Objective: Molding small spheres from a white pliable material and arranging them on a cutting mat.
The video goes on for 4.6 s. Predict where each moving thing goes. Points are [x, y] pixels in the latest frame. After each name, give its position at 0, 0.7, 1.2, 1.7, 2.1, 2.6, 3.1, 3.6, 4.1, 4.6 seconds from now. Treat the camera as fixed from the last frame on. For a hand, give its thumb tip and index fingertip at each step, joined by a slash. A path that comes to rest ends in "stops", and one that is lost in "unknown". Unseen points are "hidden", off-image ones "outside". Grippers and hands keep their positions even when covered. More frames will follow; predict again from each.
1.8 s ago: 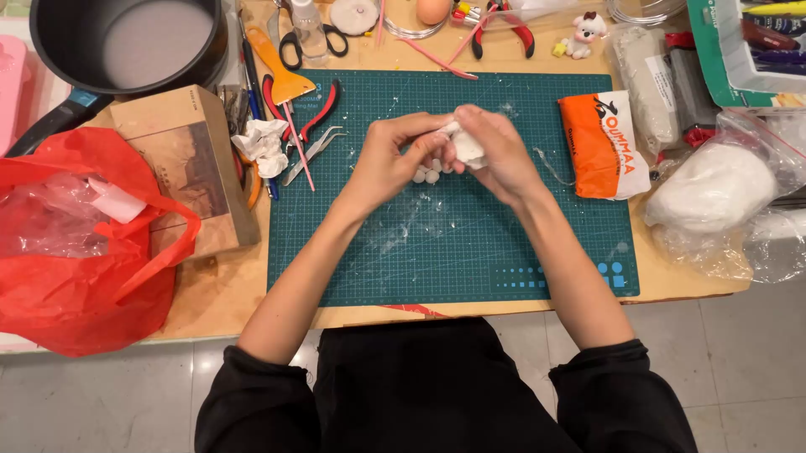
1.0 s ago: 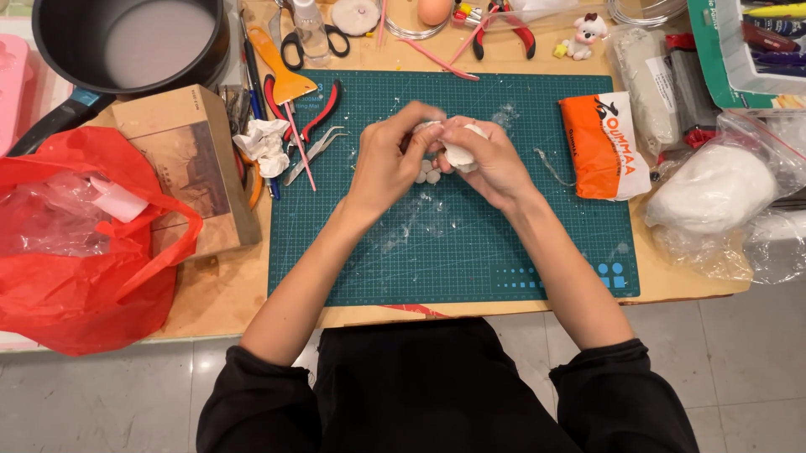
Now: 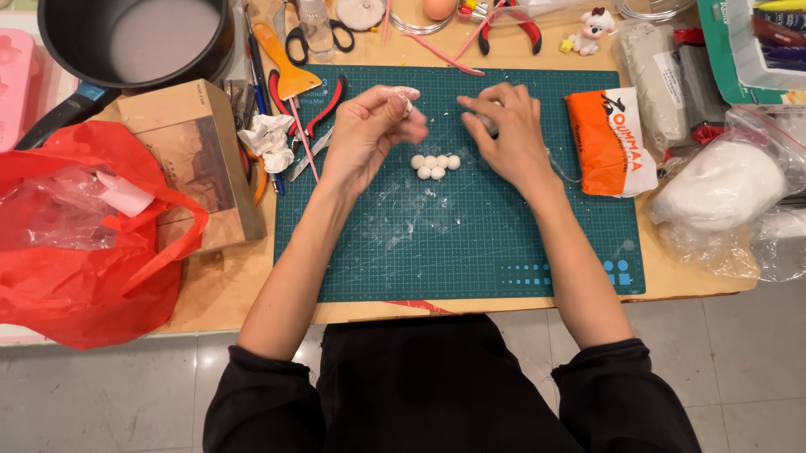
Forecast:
large lump of white clay: [487, 123] [479, 112] [479, 112] [479, 112] [479, 112] [479, 112] [459, 107] [468, 121] [461, 124] [480, 88]
small white clay ball: [404, 102] hidden hidden hidden [468, 136] hidden hidden hidden hidden hidden
left hand: [398, 96]/[416, 95] [533, 205]/[532, 118] [561, 155]/[573, 65] [514, 114]/[534, 34] [510, 54]/outside [447, 63]/[456, 65] [434, 77]/[440, 68] [464, 118]/[465, 95] [447, 99]/[456, 102] [424, 85]/[439, 84]
right hand: [466, 120]/[464, 103] [506, 105]/[427, 88] [515, 125]/[422, 91] [533, 81]/[446, 60] [494, 94]/[437, 79] [496, 88]/[479, 59] [461, 125]/[448, 91] [487, 104]/[451, 124] [470, 109]/[442, 115] [508, 78]/[469, 65]

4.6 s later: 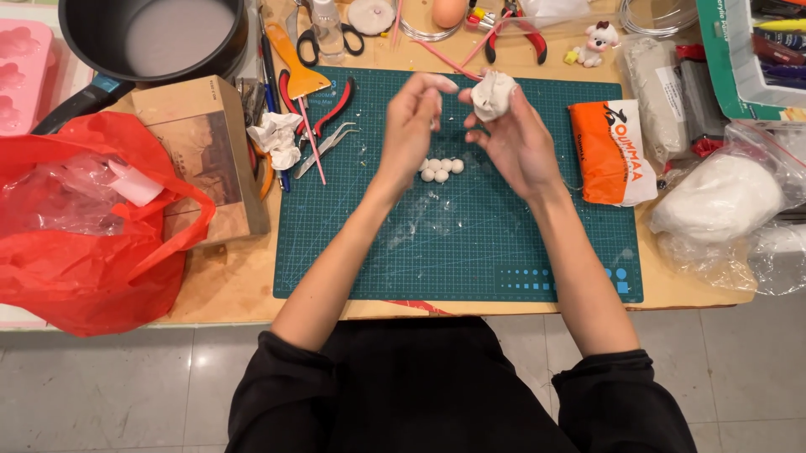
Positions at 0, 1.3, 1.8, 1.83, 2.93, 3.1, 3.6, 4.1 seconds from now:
large lump of white clay: [492, 96] [476, 115] hidden hidden hidden hidden hidden hidden
small white clay ball: hidden [425, 108] [461, 118] [461, 118] [480, 116] [470, 115] [486, 116] hidden
left hand: [437, 92]/[451, 91] [422, 70]/[442, 64] [451, 101]/[440, 75] [452, 103]/[441, 75] [477, 125]/[483, 100] [470, 117]/[476, 105] [487, 128]/[500, 88] [463, 124]/[479, 108]
right hand: [520, 88]/[482, 74] [469, 136]/[472, 95] [452, 130]/[454, 92] [453, 130]/[455, 93] [500, 112]/[467, 113] [492, 116]/[458, 116] [502, 116]/[474, 115] [479, 118]/[458, 114]

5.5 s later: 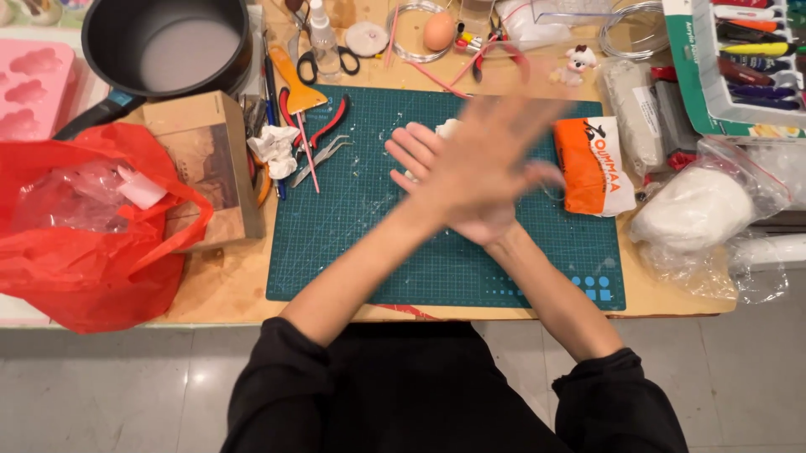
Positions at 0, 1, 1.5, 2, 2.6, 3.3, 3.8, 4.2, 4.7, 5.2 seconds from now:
small white clay ball: hidden hidden hidden [450, 197] hidden hidden [486, 189] [486, 190] [486, 192] [490, 182]
left hand: [564, 195]/[578, 107] [536, 218]/[550, 143] [545, 207]/[556, 108] [503, 147]/[480, 53] [554, 216]/[555, 115] [568, 243]/[591, 146] [528, 166]/[533, 82] [539, 238]/[559, 168] [500, 178]/[499, 153] [487, 197]/[489, 181]
right hand: [506, 138]/[412, 126] [556, 135]/[462, 106] [458, 163]/[388, 159] [476, 156]/[428, 142] [548, 157]/[461, 122] [518, 159]/[429, 142] [540, 146]/[505, 138] [553, 162]/[480, 122] [515, 151]/[494, 144] [514, 135]/[478, 123]

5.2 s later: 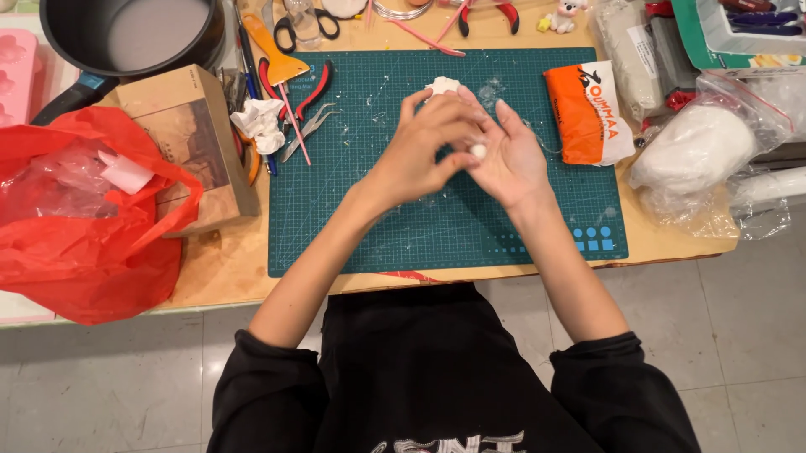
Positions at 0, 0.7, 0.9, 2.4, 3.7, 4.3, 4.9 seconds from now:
small white clay ball: [479, 151] [433, 149] stops
left hand: [475, 166]/[476, 149] [430, 164]/[438, 146] [430, 167]/[436, 139] [420, 162]/[422, 136] [413, 158]/[422, 133] [415, 157]/[420, 134] [405, 131]/[411, 111]
right hand: [500, 102]/[462, 92] [443, 162]/[438, 130] [442, 164]/[436, 132] [442, 159]/[445, 146] [443, 157]/[434, 130] [440, 158]/[435, 132] [445, 123]/[442, 72]

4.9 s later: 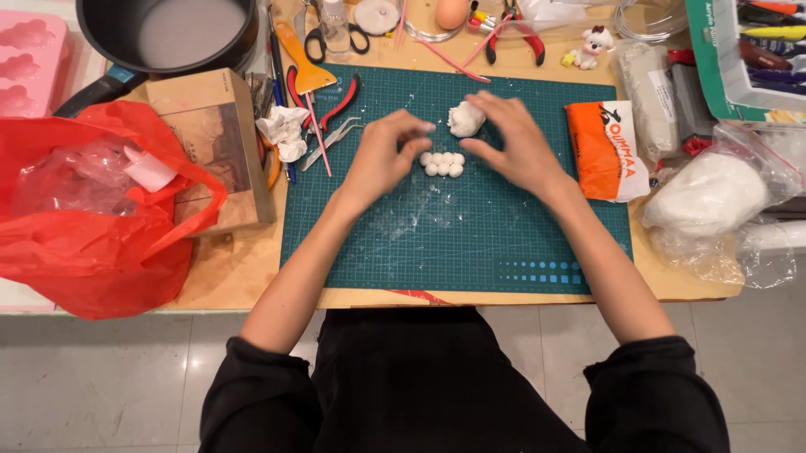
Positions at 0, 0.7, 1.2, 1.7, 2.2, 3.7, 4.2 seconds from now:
large lump of white clay: [466, 120] [473, 123] [467, 127] [478, 120] [473, 119] [516, 105] [516, 105]
small piece of white clay: hidden hidden hidden hidden [442, 104] [454, 119] [420, 97]
left hand: [427, 150]/[435, 131] [454, 132]/[454, 119] [456, 115]/[457, 124] [459, 131]/[460, 115] [447, 110]/[449, 121] [452, 118]/[459, 128] [425, 99]/[431, 102]
right hand: [467, 145]/[470, 97] [466, 118]/[458, 130] [484, 110]/[459, 117] [477, 121]/[475, 114] [484, 108]/[470, 108] [462, 127]/[457, 104] [511, 103]/[506, 97]

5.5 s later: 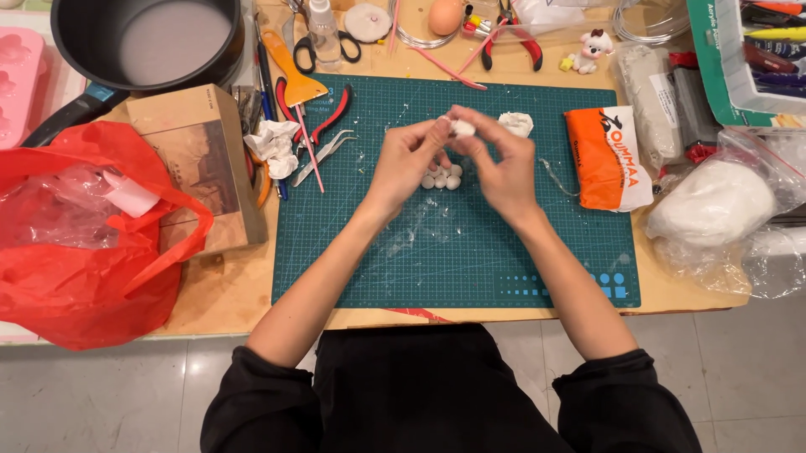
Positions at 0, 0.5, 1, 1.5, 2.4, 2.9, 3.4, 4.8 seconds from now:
small piece of white clay: [461, 128] [462, 146] hidden hidden hidden hidden hidden hidden
left hand: [449, 127]/[460, 143] [460, 148]/[471, 117] [484, 198]/[524, 162] [504, 204]/[524, 148] [552, 221]/[565, 145] [575, 212]/[601, 126] [534, 165]/[545, 91] [575, 231]/[575, 134]
right hand: [458, 142]/[458, 111] [476, 137]/[452, 142] [568, 97]/[468, 87] [561, 105]/[466, 88] [533, 126]/[451, 99] [505, 126]/[423, 119] [489, 128]/[409, 128] [533, 120]/[440, 101]

